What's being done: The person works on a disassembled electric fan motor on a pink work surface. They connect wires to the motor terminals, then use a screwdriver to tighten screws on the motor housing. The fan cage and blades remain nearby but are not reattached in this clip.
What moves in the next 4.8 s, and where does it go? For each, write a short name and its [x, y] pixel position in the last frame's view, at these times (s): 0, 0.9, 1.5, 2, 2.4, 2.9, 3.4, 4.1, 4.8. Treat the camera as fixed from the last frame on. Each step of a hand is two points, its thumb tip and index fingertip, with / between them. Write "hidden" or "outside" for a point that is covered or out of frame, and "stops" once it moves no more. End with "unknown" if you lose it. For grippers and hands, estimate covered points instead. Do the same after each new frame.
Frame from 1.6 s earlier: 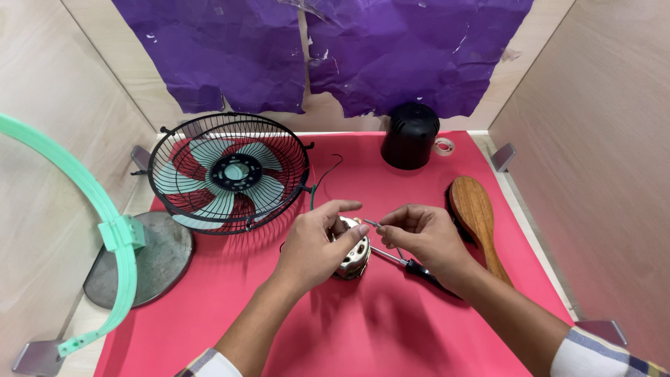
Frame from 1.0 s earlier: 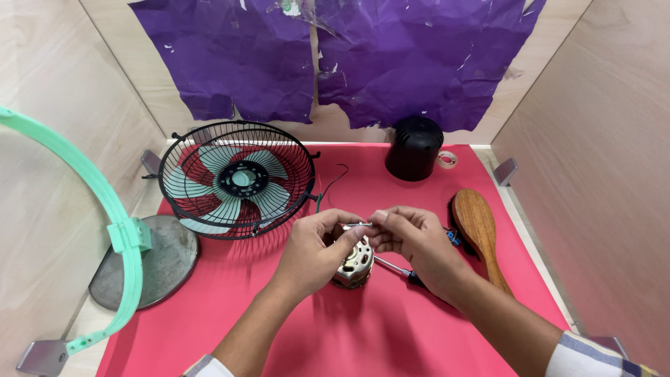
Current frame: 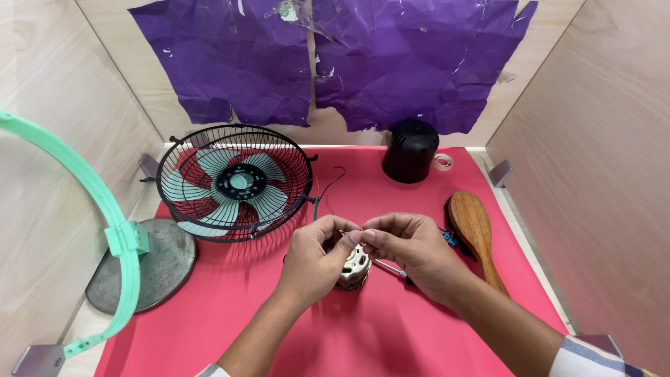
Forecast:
left hand: [356, 234]/[357, 235] [359, 226]/[361, 231] [358, 227]/[360, 232] [355, 226]/[359, 228] [351, 226]/[356, 226] [353, 226]/[357, 227] [355, 228]/[359, 229] [352, 227]/[356, 229] [355, 230]/[364, 223]

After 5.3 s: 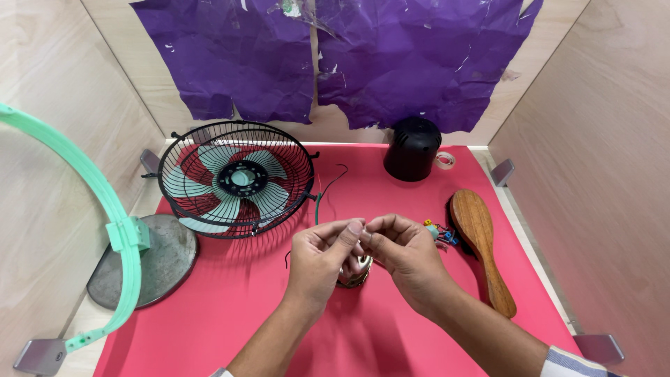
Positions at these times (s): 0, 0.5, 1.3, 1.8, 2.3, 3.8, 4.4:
left hand: [357, 224]/[366, 225] [358, 224]/[364, 230] [351, 226]/[359, 223] [351, 226]/[360, 220] [350, 222]/[361, 222] [351, 224]/[351, 212] [348, 223]/[347, 210]

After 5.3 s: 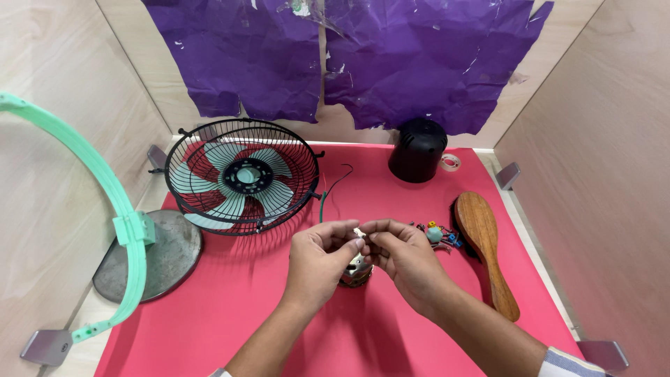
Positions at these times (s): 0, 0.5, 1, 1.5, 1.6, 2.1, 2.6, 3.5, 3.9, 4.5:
small metal bolt: [361, 234] [354, 234] [376, 224] [371, 234] [371, 235] [376, 244] [379, 241] [373, 230] [392, 226] [378, 236]
left hand: [360, 241]/[361, 225] [356, 247]/[359, 231] [318, 228]/[318, 219] [339, 248]/[335, 259] [341, 248]/[338, 254] [347, 267]/[332, 252] [364, 273]/[335, 241] [364, 274]/[340, 235] [364, 278]/[342, 237] [364, 282]/[342, 237]
right hand: [375, 232]/[363, 229] [367, 237]/[360, 242] [385, 230]/[381, 224] [378, 236]/[374, 231] [377, 236]/[373, 232] [384, 247]/[380, 241] [387, 244]/[384, 239] [377, 236]/[374, 232] [400, 230]/[400, 225] [391, 237]/[381, 234]

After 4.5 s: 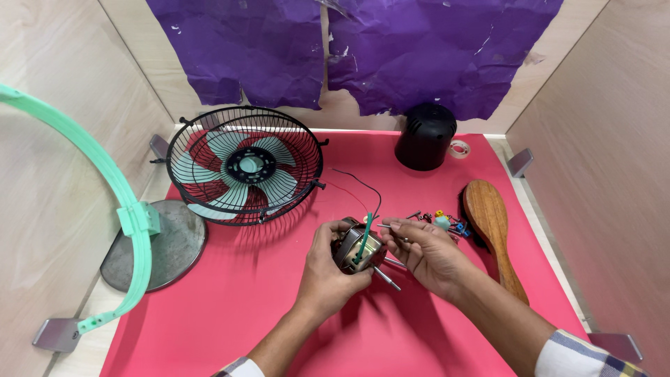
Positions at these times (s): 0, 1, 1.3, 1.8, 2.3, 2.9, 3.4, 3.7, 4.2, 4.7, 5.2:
small metal bolt: [384, 225] [370, 245] [368, 246] [367, 246] [369, 245] [373, 248] hidden hidden hidden hidden hidden
left hand: [370, 273]/[347, 227] [375, 265]/[341, 228] [367, 272]/[340, 229] [368, 270]/[341, 228] [362, 250]/[347, 230] [355, 246]/[347, 232] [359, 249]/[346, 238] [365, 256]/[354, 240] stops
right hand: [398, 226]/[388, 223] [373, 249]/[372, 242] [373, 249]/[371, 243] [375, 252]/[378, 250] [376, 249]/[377, 250] [376, 253]/[377, 252] [380, 249]/[377, 244] [384, 250]/[388, 252] [382, 249]/[382, 251] [389, 250]/[383, 250] [381, 250]/[378, 251]

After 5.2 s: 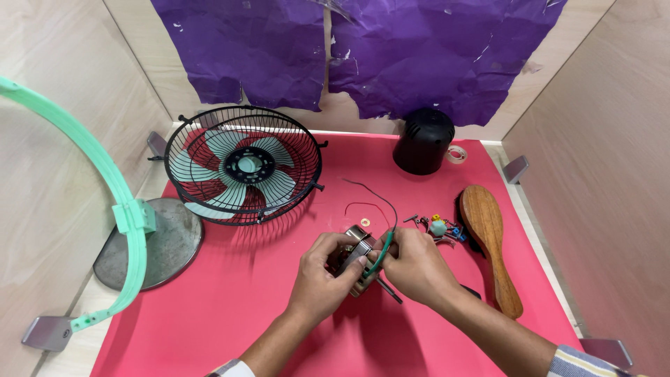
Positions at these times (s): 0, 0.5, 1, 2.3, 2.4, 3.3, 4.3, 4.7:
left hand: [361, 260]/[355, 245] [355, 258]/[350, 241] [357, 257]/[351, 244] [349, 258]/[347, 234] [347, 258]/[348, 233] [350, 260]/[358, 240] stops
right hand: [379, 251]/[376, 252] [375, 261]/[366, 247] [367, 254]/[370, 237] [391, 239]/[379, 240] [383, 236]/[373, 233] [369, 234]/[364, 228] [376, 241]/[367, 235] [378, 244]/[368, 236]

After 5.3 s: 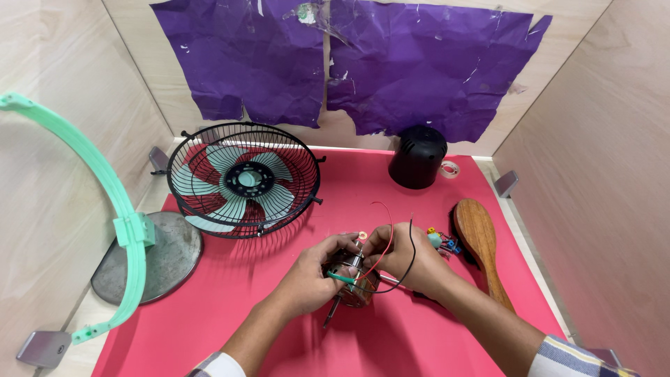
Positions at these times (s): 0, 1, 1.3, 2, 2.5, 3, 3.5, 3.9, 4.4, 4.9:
right hand: [369, 265]/[368, 255] [367, 248]/[370, 243] [366, 253]/[367, 248] [366, 256]/[364, 240] [368, 257]/[363, 240] [368, 254]/[367, 222] [370, 259]/[367, 244] [372, 261]/[366, 246] [371, 260]/[369, 254] [370, 253]/[367, 255]

